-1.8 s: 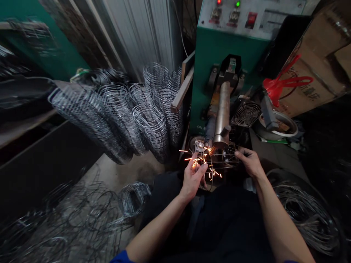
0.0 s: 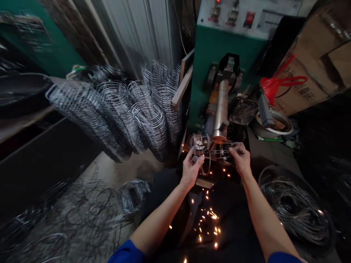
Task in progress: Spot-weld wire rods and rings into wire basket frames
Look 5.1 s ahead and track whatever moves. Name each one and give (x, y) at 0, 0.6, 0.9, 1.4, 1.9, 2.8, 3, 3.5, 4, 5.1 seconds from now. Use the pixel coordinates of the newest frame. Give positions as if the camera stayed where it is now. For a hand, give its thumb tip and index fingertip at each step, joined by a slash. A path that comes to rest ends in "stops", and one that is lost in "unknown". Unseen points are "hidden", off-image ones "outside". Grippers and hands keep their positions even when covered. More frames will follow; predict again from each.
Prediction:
wire basket frame: (208, 152) (205, 233) (206, 238) (206, 222) (207, 211) (209, 205) (210, 204) (211, 206) (211, 212) (205, 177)
left hand: (204, 156)/(196, 146) (181, 206)/(184, 194) (202, 190)/(206, 182) (201, 170)/(204, 167) (200, 159)/(202, 160) (199, 155)/(201, 156) (198, 155)/(201, 156) (198, 155)/(202, 155) (193, 174)/(194, 161) (200, 192)/(188, 173)
right hand: (230, 148)/(234, 155) (226, 193)/(220, 186) (228, 197)/(223, 185) (223, 176)/(218, 169) (221, 163)/(215, 162) (220, 157)/(215, 156) (220, 158)/(215, 156) (220, 157)/(215, 155) (235, 180)/(229, 174) outside

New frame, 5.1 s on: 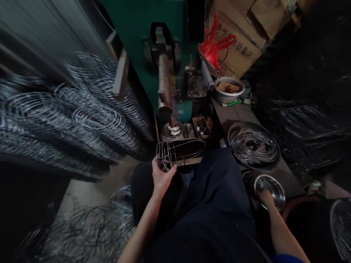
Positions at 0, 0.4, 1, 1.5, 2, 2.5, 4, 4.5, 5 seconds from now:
wire basket frame: (175, 152) (169, 152) (170, 150) (168, 151) (164, 153) (159, 145) (156, 138) (187, 196) (177, 182)
left hand: (174, 165)/(160, 156) (169, 163)/(153, 153) (171, 162)/(155, 152) (170, 164)/(152, 153) (166, 168)/(148, 155) (162, 162)/(141, 152) (159, 156)/(138, 146) (161, 186)/(166, 190) (176, 192)/(175, 192)
right hand: (256, 190)/(258, 192) (253, 191)/(256, 193) (255, 192)/(254, 193) (251, 162)/(249, 159) (183, 143)/(178, 144) (179, 139)/(173, 137) (218, 137)/(219, 135) (253, 189)/(254, 190) unknown

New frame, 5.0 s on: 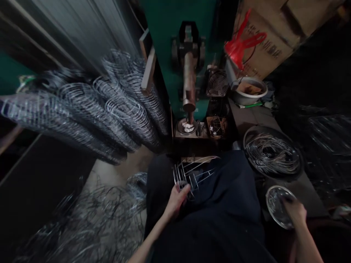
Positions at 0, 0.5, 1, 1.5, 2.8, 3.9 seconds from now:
wire basket frame: (191, 176) (189, 161) (182, 148) (177, 136) (176, 132) (174, 127)
left hand: (189, 185)/(188, 186) (193, 174)/(182, 165) (182, 159)/(175, 154) (178, 149)/(170, 143) (174, 143)/(169, 138) (172, 138)/(167, 131)

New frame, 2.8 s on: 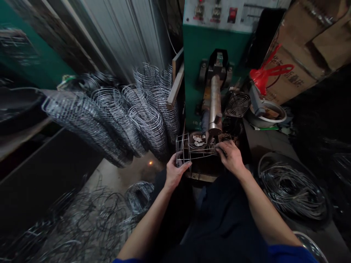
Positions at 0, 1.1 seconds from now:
left hand: (190, 162)/(184, 154) (188, 155)/(182, 146)

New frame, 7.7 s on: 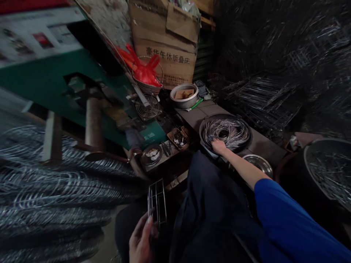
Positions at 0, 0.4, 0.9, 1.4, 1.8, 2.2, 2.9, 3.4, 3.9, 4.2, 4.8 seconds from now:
wire basket frame: (157, 202) (151, 209) (151, 208) (133, 197) (117, 195) (121, 184) (121, 178) (120, 175) (117, 170) (122, 167) (128, 169)
curved wire rod: hidden hidden (224, 140) (167, 163) (144, 178) (138, 174) (141, 166) (139, 163) (137, 159) (134, 161) (139, 158)
left hand: (152, 219)/(151, 213) (140, 221)/(144, 216) (143, 219)/(144, 213) (132, 205)/(131, 197) (114, 205)/(117, 195) (118, 193)/(121, 187) (118, 184)/(119, 179) (116, 178)/(119, 174) (115, 174)/(118, 170) stops
right hand: (213, 146)/(213, 144) (221, 147)/(221, 145) (225, 141)/(225, 141) (175, 152)/(180, 154) (150, 165)/(167, 164) (143, 164)/(160, 162) (145, 156)/(159, 154) (143, 153)/(157, 150) (141, 149)/(156, 147) (141, 148)/(155, 146) (147, 144)/(160, 147)

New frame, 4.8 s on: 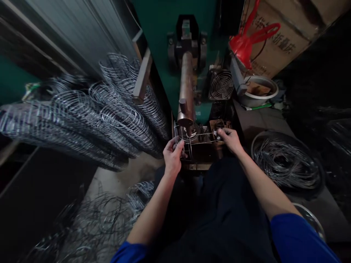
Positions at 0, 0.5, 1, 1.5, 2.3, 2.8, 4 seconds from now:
wire basket frame: (189, 142) (189, 139) (188, 140) (191, 139) (187, 147) (186, 151) (185, 145)
curved wire rod: (203, 138) (202, 139) (203, 136) (208, 135) (205, 150) hidden hidden
curved wire rod: hidden hidden hidden hidden (294, 142) (200, 146) (196, 139)
left hand: (183, 141)/(180, 137) (183, 141)/(179, 137) (184, 141)/(180, 138) (189, 145)/(183, 140) (189, 159)/(179, 149) (186, 165)/(178, 153) (188, 158)/(179, 148)
right hand: (218, 129)/(223, 138) (217, 130)/(223, 138) (220, 129)/(222, 135) (259, 160)/(262, 161) (323, 141)/(321, 144) (209, 139)/(221, 144) (207, 133)/(218, 138)

